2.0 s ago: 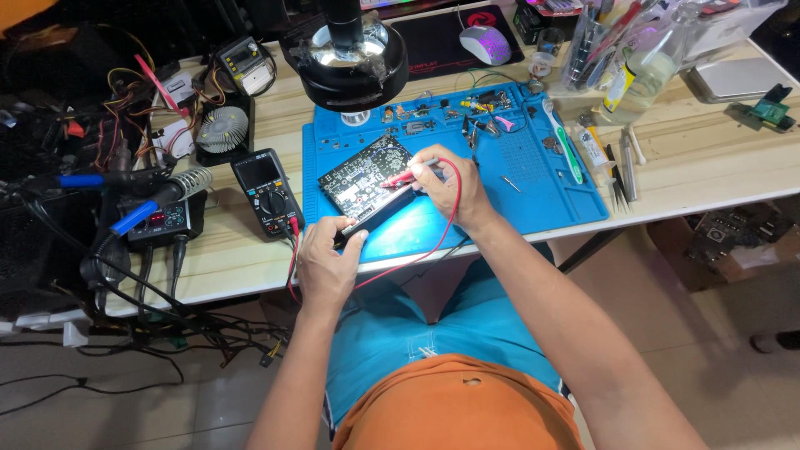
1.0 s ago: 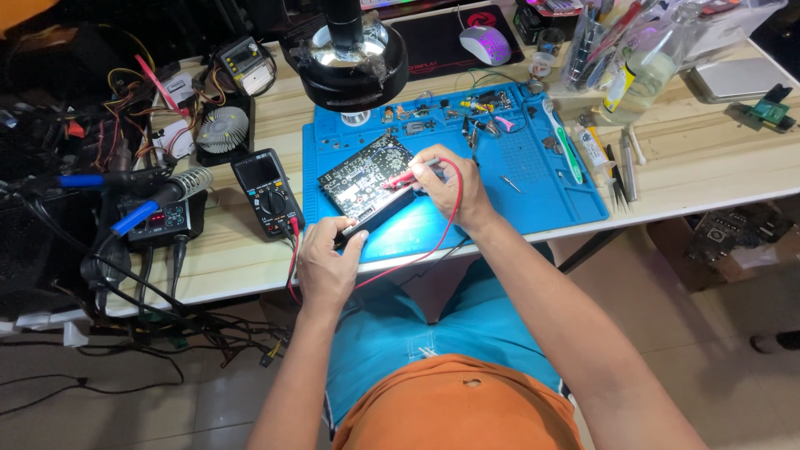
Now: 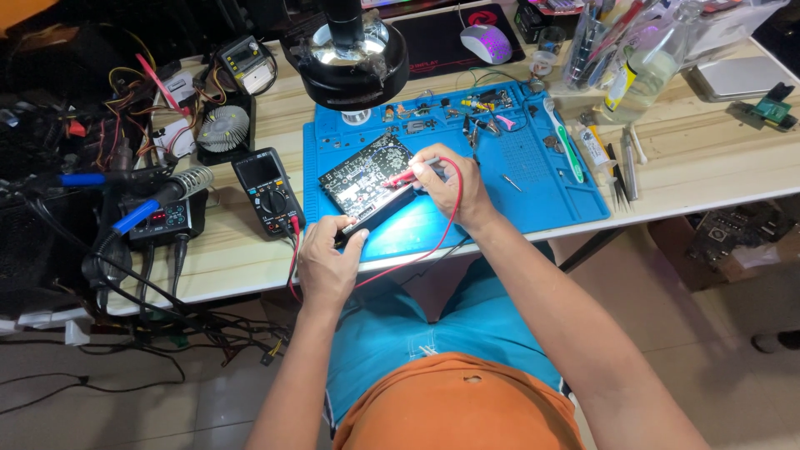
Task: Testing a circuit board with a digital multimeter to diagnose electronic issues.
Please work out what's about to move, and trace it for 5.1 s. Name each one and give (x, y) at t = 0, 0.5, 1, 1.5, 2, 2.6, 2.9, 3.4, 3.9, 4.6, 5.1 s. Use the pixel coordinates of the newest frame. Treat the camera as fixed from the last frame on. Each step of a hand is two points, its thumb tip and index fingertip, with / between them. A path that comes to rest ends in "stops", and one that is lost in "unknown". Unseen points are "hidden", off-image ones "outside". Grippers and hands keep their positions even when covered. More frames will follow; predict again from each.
red multimeter probe: (405, 176) (405, 176) (405, 177) (405, 176) (388, 175) (414, 166) (402, 172) (400, 180) stops
left hand: (365, 233)/(351, 225) (365, 233)/(351, 225) (365, 233)/(352, 225) (364, 234)/(351, 221) (455, 294)/(459, 290) (375, 289)/(369, 278) (345, 301)/(337, 292) (379, 277)/(366, 262) (373, 243)/(343, 213) (358, 239)/(355, 220) (358, 238)/(355, 222)

